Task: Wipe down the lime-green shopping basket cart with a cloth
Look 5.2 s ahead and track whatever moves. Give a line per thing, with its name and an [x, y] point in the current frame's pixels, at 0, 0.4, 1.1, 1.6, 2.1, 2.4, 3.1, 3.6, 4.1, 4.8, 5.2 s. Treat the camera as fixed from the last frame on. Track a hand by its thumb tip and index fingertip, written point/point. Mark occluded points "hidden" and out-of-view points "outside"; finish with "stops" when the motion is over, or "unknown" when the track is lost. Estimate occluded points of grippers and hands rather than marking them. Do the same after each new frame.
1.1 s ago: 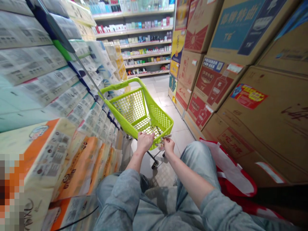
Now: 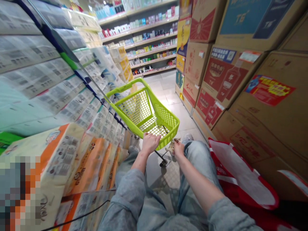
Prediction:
crumpled beige patterned cloth: [172, 146] [171, 143] [173, 138] [174, 137] [170, 141] [170, 144] [165, 150] [163, 149] [162, 147] [161, 148] [164, 147]
left hand: [160, 136]/[158, 142] [160, 135]/[159, 141] [160, 134]/[158, 141] [160, 135]/[158, 142] [158, 136]/[157, 143] [158, 135]/[157, 141] [153, 133]/[153, 134] stops
right hand: [175, 142]/[173, 143] [173, 137]/[172, 138] [171, 133]/[171, 136] [175, 132]/[173, 130] [170, 136]/[169, 135] [170, 140]/[169, 139] [165, 146]/[163, 144] [162, 146]/[159, 144] [164, 143]/[161, 140] [161, 146]/[157, 142] [166, 145]/[162, 142]

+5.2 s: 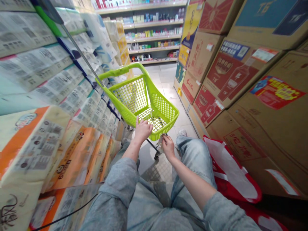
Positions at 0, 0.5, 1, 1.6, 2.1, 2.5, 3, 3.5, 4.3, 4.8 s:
crumpled beige patterned cloth: [161, 142] [165, 141] [166, 141] [170, 134] [177, 121] [162, 130] [179, 115] [187, 112] [187, 124] [192, 120]
left hand: [153, 125]/[151, 130] [152, 125]/[151, 130] [152, 125]/[150, 130] [153, 125]/[150, 131] [153, 124]/[152, 130] [153, 125]/[152, 129] [159, 126]/[157, 130] [168, 127]/[169, 125] [161, 122]/[159, 121] [168, 120]/[165, 120]
right hand: [163, 140]/[159, 136] [167, 140]/[163, 135] [168, 139]/[165, 136] [173, 131]/[170, 130] [179, 121]/[177, 117] [160, 136]/[157, 128] [181, 111]/[177, 111] [184, 117]/[180, 113] [181, 129]/[178, 122] [187, 124]/[182, 119]

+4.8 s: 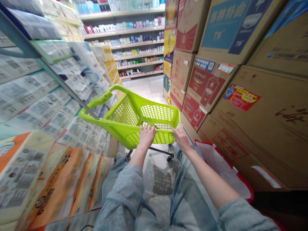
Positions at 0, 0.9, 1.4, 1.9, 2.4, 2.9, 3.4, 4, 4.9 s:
lime-green shopping basket cart: [136, 120] [137, 124] [134, 125] [134, 125] [134, 126] [134, 125] [134, 126] [133, 126] [130, 126]
crumpled beige patterned cloth: [179, 128] [184, 126] [184, 127] [183, 129] [176, 137] [177, 133] [177, 128] [177, 126] [154, 133]
left hand: [156, 131]/[154, 130] [149, 133]/[144, 135] [151, 133]/[145, 136] [149, 133]/[144, 137] [149, 135]/[143, 138] [150, 134]/[144, 138] [150, 133]/[145, 137] [139, 135]/[133, 138] [138, 134]/[133, 138]
right hand: [175, 133]/[170, 128] [189, 121]/[185, 121] unknown

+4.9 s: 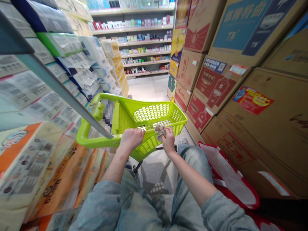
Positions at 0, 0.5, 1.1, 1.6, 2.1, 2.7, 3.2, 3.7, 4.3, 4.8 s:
crumpled beige patterned cloth: [160, 132] [167, 130] [173, 129] [156, 134] [184, 127] [179, 133] [177, 132] [172, 132] [165, 137] [166, 135]
right hand: [163, 133]/[160, 131] [170, 131]/[169, 128] [170, 131]/[172, 127] [156, 137]/[155, 133] [183, 129]/[184, 126] [179, 133]/[177, 130] [175, 133]/[174, 130] [171, 134]/[169, 130] [167, 142]/[163, 137] [167, 138]/[164, 134]

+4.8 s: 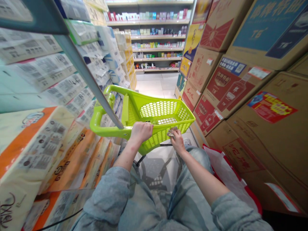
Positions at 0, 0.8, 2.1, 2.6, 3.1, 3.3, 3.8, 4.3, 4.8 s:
crumpled beige patterned cloth: [171, 133] [168, 136] [159, 139] [159, 139] [163, 139] [168, 134] [156, 134] [181, 120] [172, 123]
left hand: [153, 125]/[148, 129] [153, 125]/[148, 129] [153, 125]/[148, 128] [153, 125]/[148, 129] [153, 125]/[148, 129] [153, 125]/[148, 129] [155, 125]/[148, 130] [136, 125]/[139, 121] [118, 124]/[116, 128]
right hand: [172, 136]/[169, 132] [167, 139]/[165, 134] [162, 147]/[155, 139] [163, 146]/[157, 138] [166, 144]/[161, 137] [169, 137]/[169, 129] [157, 136]/[153, 130] [183, 123]/[180, 117] [169, 126]/[169, 119]

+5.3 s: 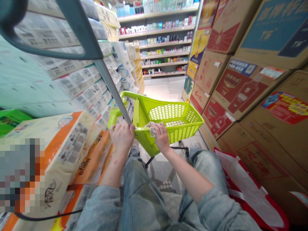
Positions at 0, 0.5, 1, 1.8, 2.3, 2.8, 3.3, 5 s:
lime-green shopping basket cart: [155, 121] [158, 121] [161, 117] [161, 117] [160, 116] [161, 117] [161, 117] [164, 112]
crumpled beige patterned cloth: [153, 130] [184, 129] [162, 131] [165, 140] [166, 131] [168, 135] [165, 124] hidden
left hand: [133, 126]/[131, 129] [137, 126]/[135, 129] [148, 125]/[145, 127] [152, 123]/[149, 126] [153, 122]/[151, 125] [151, 124]/[150, 126] [151, 125]/[149, 127] [162, 122]/[156, 126]
right hand: [157, 132]/[152, 126] [183, 131]/[183, 126] [165, 137]/[161, 131] [165, 144]/[162, 137] [167, 132]/[165, 126] [167, 139]/[166, 133] [165, 127]/[162, 121] unknown

